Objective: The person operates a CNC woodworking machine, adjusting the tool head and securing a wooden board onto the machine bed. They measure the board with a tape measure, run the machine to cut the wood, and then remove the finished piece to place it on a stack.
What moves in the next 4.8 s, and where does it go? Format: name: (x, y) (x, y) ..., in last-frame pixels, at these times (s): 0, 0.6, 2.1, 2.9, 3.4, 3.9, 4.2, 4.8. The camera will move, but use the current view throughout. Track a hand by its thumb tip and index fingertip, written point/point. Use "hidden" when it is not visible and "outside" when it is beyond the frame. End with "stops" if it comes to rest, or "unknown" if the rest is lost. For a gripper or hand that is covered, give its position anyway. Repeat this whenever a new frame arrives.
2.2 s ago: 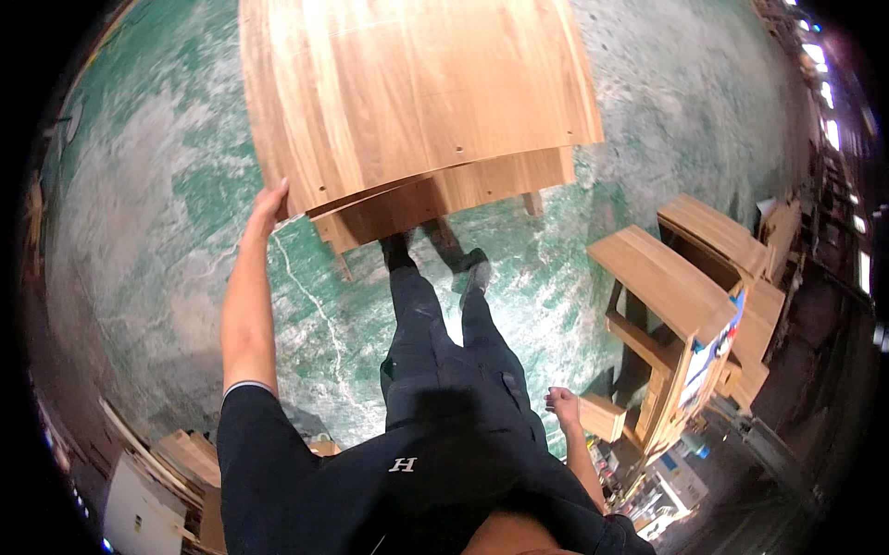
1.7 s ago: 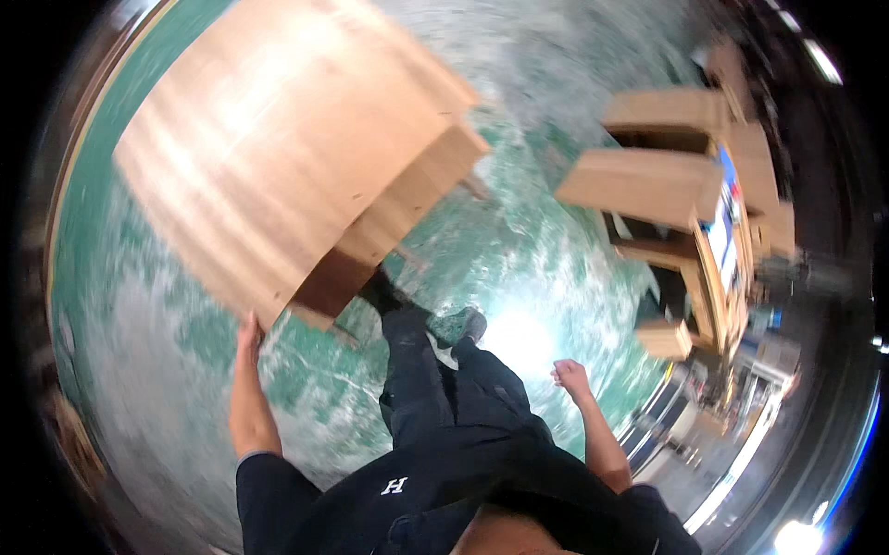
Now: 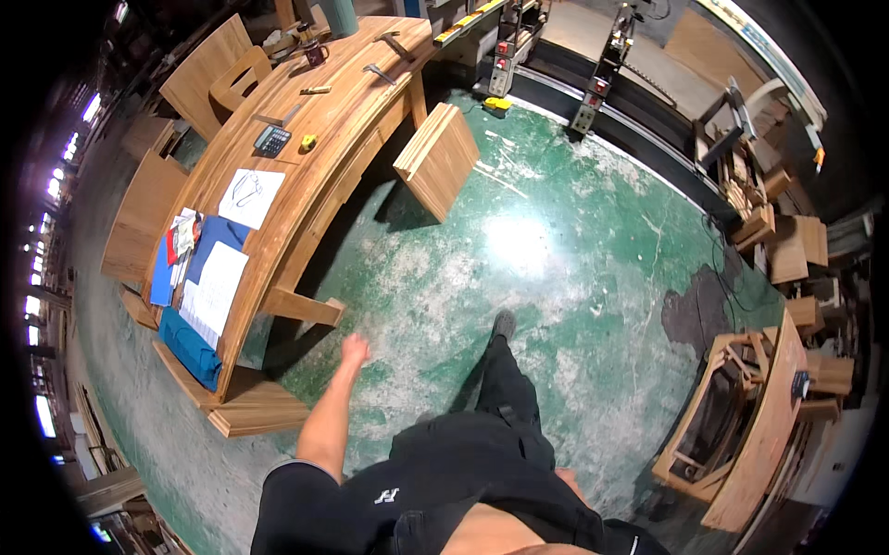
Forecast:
claw hammer with dark wooden handle: (397, 47) (397, 47) (395, 48) (446, 82) (534, 72) (598, 37) (595, 22) (591, 12)
left hand: (365, 341)/(367, 342) (423, 129)/(417, 131) (378, 74)/(375, 72) (377, 80)/(368, 81) (345, 117)/(336, 118) (484, 141)/(481, 141) (514, 54)/(514, 55) (545, 31)/(544, 31)
right hand: (547, 465)/(544, 467) (633, 221)/(632, 228) (402, 70)/(408, 71) (506, 94)/(510, 92) (572, 98)/(579, 99) (593, 51)/(599, 61) (589, 33)/(592, 38) (589, 23)/(592, 25)

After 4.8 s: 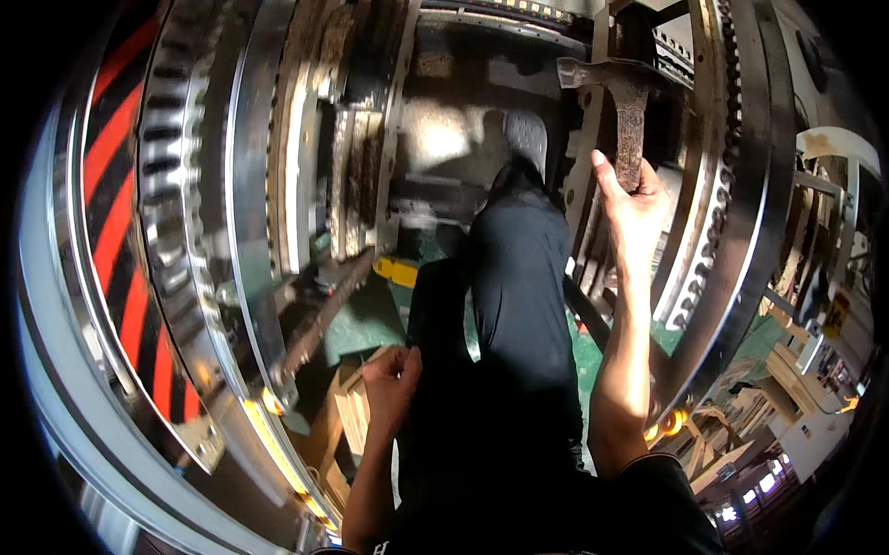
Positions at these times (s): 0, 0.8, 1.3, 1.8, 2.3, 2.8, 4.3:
claw hammer with dark wooden handle: (629, 139) hidden hidden hidden hidden hidden (451, 161)

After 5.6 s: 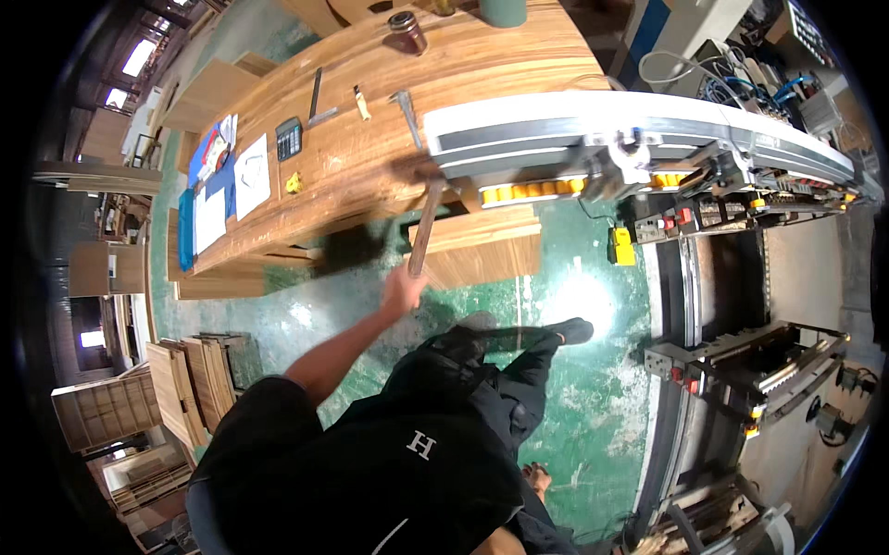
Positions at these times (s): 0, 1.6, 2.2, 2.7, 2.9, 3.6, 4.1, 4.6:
left hand: (427, 276)/(420, 280) (413, 528)/(417, 526) (357, 549)/(362, 548) (336, 543)/(338, 541) (336, 550)/(338, 548) outside outside outside
right hand: (538, 459)/(533, 459) (303, 451)/(305, 448) (276, 486)/(279, 485) (270, 516)/(269, 515) (282, 526)/(281, 524) outside outside outside

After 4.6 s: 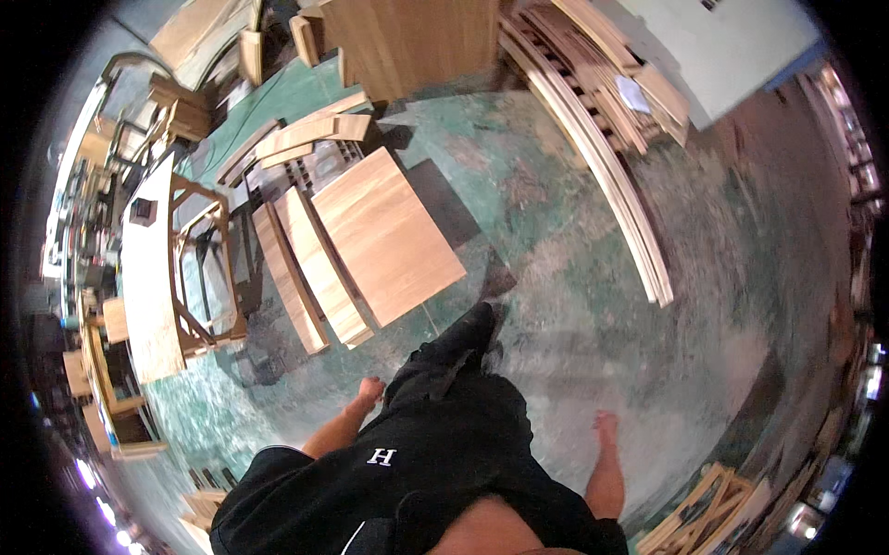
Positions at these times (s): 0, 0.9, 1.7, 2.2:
left hand: (386, 396)/(382, 390) (413, 256)/(407, 254) (305, 37)/(301, 52) (307, 31)/(301, 42)
right hand: (596, 413)/(596, 412) (589, 232)/(594, 237) outside outside

